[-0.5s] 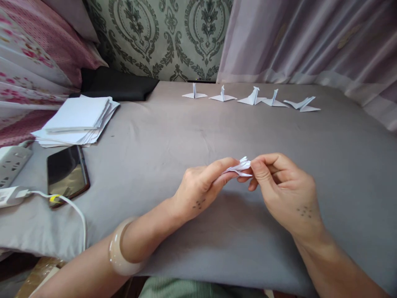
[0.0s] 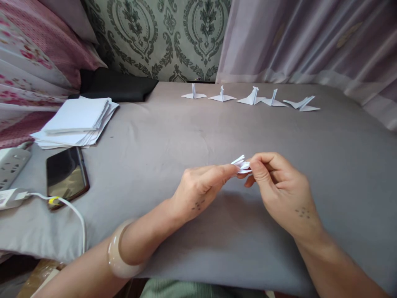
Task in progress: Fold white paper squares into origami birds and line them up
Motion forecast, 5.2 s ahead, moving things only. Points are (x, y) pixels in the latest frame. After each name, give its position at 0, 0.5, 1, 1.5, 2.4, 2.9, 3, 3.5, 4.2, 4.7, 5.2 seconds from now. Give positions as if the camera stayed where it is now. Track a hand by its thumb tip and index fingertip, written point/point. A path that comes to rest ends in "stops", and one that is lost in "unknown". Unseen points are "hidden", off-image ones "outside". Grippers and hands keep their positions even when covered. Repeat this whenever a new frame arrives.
partly folded white origami bird: (242, 165) (241, 165) (245, 168) (231, 177) (236, 179) (240, 173) (239, 169) (225, 168) (206, 170) (204, 144) (207, 145)
left hand: (229, 178)/(237, 171) (228, 176)/(237, 169) (230, 178)/(239, 174) (235, 170)/(235, 167) (240, 177)/(241, 174) (235, 178)/(239, 171) (235, 177)/(234, 156) (229, 159)/(226, 161) (213, 146)/(214, 158) (207, 149)/(203, 153) (210, 149)/(209, 156)
right hand: (251, 161)/(248, 169) (242, 171)/(244, 168) (247, 170)/(256, 180) (250, 173)/(252, 163) (250, 171)/(250, 166) (255, 170)/(260, 149) (258, 171)/(267, 146) (231, 174)/(227, 177) (211, 172)/(212, 175) (204, 149)/(208, 149) (208, 151)/(209, 154)

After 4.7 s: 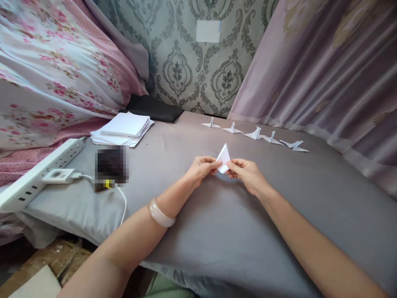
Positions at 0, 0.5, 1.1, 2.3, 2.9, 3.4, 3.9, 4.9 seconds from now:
partly folded white origami bird: (223, 159) (226, 160) (227, 162) (228, 164) (232, 163) (235, 163) (237, 166) (239, 168)
left hand: (226, 163)/(221, 166) (228, 163)/(225, 169) (228, 163)/(226, 167) (232, 163)/(231, 162) (232, 161)/(226, 163) (234, 165)/(226, 168) (234, 170)/(228, 170) (234, 170)/(235, 168)
right hand: (224, 162)/(225, 164) (227, 164)/(225, 168) (232, 165)/(229, 167) (231, 165)/(229, 163) (229, 169)/(228, 160) (231, 169)/(234, 160) (231, 170)/(237, 166) (236, 171)/(237, 165)

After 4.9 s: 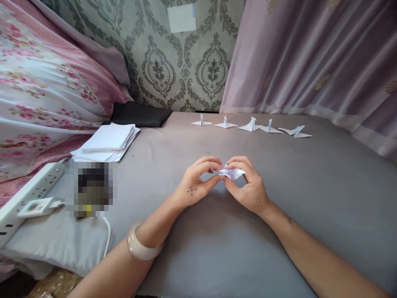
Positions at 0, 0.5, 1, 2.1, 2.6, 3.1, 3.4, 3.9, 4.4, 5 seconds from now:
partly folded white origami bird: (228, 173) (217, 167) (219, 170) (218, 170) (223, 168) (222, 168) stops
left hand: (223, 177)/(224, 174) (219, 166)/(216, 166) (221, 168)/(222, 164) (222, 168)/(213, 160) (222, 171)/(221, 172) (222, 171)/(220, 169) (220, 169)/(214, 161) (220, 171)/(216, 167) (215, 172)/(216, 166) (207, 170)/(214, 171)
right hand: (226, 177)/(226, 169) (222, 175)/(224, 165) (224, 172)/(223, 171) (224, 172)/(226, 169) (225, 171)/(229, 165) (224, 171)/(229, 161) (222, 171)/(222, 165) (222, 171)/(221, 167) (223, 172)/(223, 164) (225, 174)/(224, 174)

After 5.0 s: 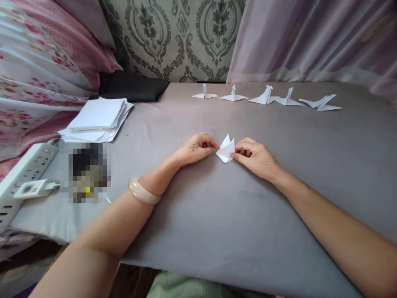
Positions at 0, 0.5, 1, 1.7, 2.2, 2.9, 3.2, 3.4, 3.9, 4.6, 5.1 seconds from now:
partly folded white origami bird: (226, 150) (226, 150) (226, 149) (226, 149) (226, 153) (226, 153) (226, 153) (226, 148) (229, 145) (225, 160) (225, 160)
left hand: (212, 151)/(219, 151) (219, 152)/(219, 154) (218, 153)/(218, 154) (217, 154)/(219, 159) (207, 152)/(217, 156) (210, 159)/(220, 157) (220, 157)/(220, 154) (221, 153)/(220, 153) (221, 153)/(223, 149) (221, 153)/(216, 160) (213, 161)/(219, 158)
right hand: (232, 155)/(231, 155) (231, 154)/(231, 156) (231, 155)/(233, 156) (237, 157)/(228, 158) (242, 165)/(224, 158) (245, 165)/(229, 162) (242, 163)/(230, 159) (235, 163)/(226, 154) (231, 149)/(231, 155) (229, 155)/(238, 166) (236, 163)/(228, 159)

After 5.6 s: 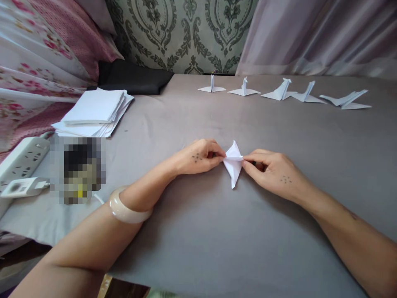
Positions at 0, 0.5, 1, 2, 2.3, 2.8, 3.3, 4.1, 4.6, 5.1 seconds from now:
partly folded white origami bird: (234, 163) (233, 160) (233, 161) (233, 162) (234, 163) (233, 163) (233, 163) (257, 146) (253, 142) (261, 144)
left hand: (222, 160)/(227, 162) (225, 155)/(222, 160) (227, 151)/(221, 160) (223, 158)/(223, 155) (223, 165)/(223, 169) (221, 167)/(221, 172) (230, 162)/(227, 156) (257, 154)/(252, 165) (256, 153)/(255, 155) (268, 166)/(266, 160)
right hand: (243, 164)/(237, 165) (247, 159)/(242, 164) (240, 158)/(241, 164) (239, 160)/(243, 163) (243, 166)/(235, 165) (253, 173)/(241, 170) (241, 164)/(240, 158) (291, 154)/(283, 146) (282, 160)/(273, 140) (274, 156)/(265, 148)

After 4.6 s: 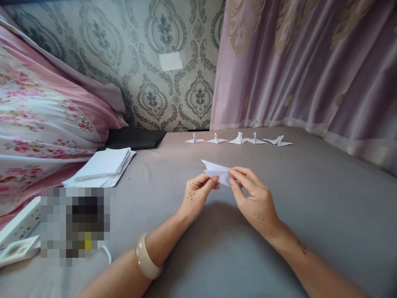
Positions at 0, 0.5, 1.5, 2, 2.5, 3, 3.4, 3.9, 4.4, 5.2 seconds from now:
partly folded white origami bird: (218, 173) (222, 174) (227, 182) (229, 180) (230, 182) (228, 184) (228, 185) (221, 181) (222, 183) (224, 185)
left hand: (221, 179)/(222, 181) (226, 184)/(228, 183) (222, 184)/(223, 185) (226, 190)/(228, 193) (223, 186)/(220, 186) (226, 189)/(225, 189) (226, 189)/(225, 189) (218, 180)/(216, 179) (225, 186)/(219, 185) (225, 183)/(221, 183)
right hand: (234, 181)/(226, 171) (230, 179)/(226, 176) (231, 176)/(228, 182) (221, 188)/(227, 181) (222, 187)/(224, 179) (222, 193)/(225, 187) (222, 192)/(225, 187) (228, 180)/(225, 177) (226, 182)/(225, 183) (226, 182)/(223, 184)

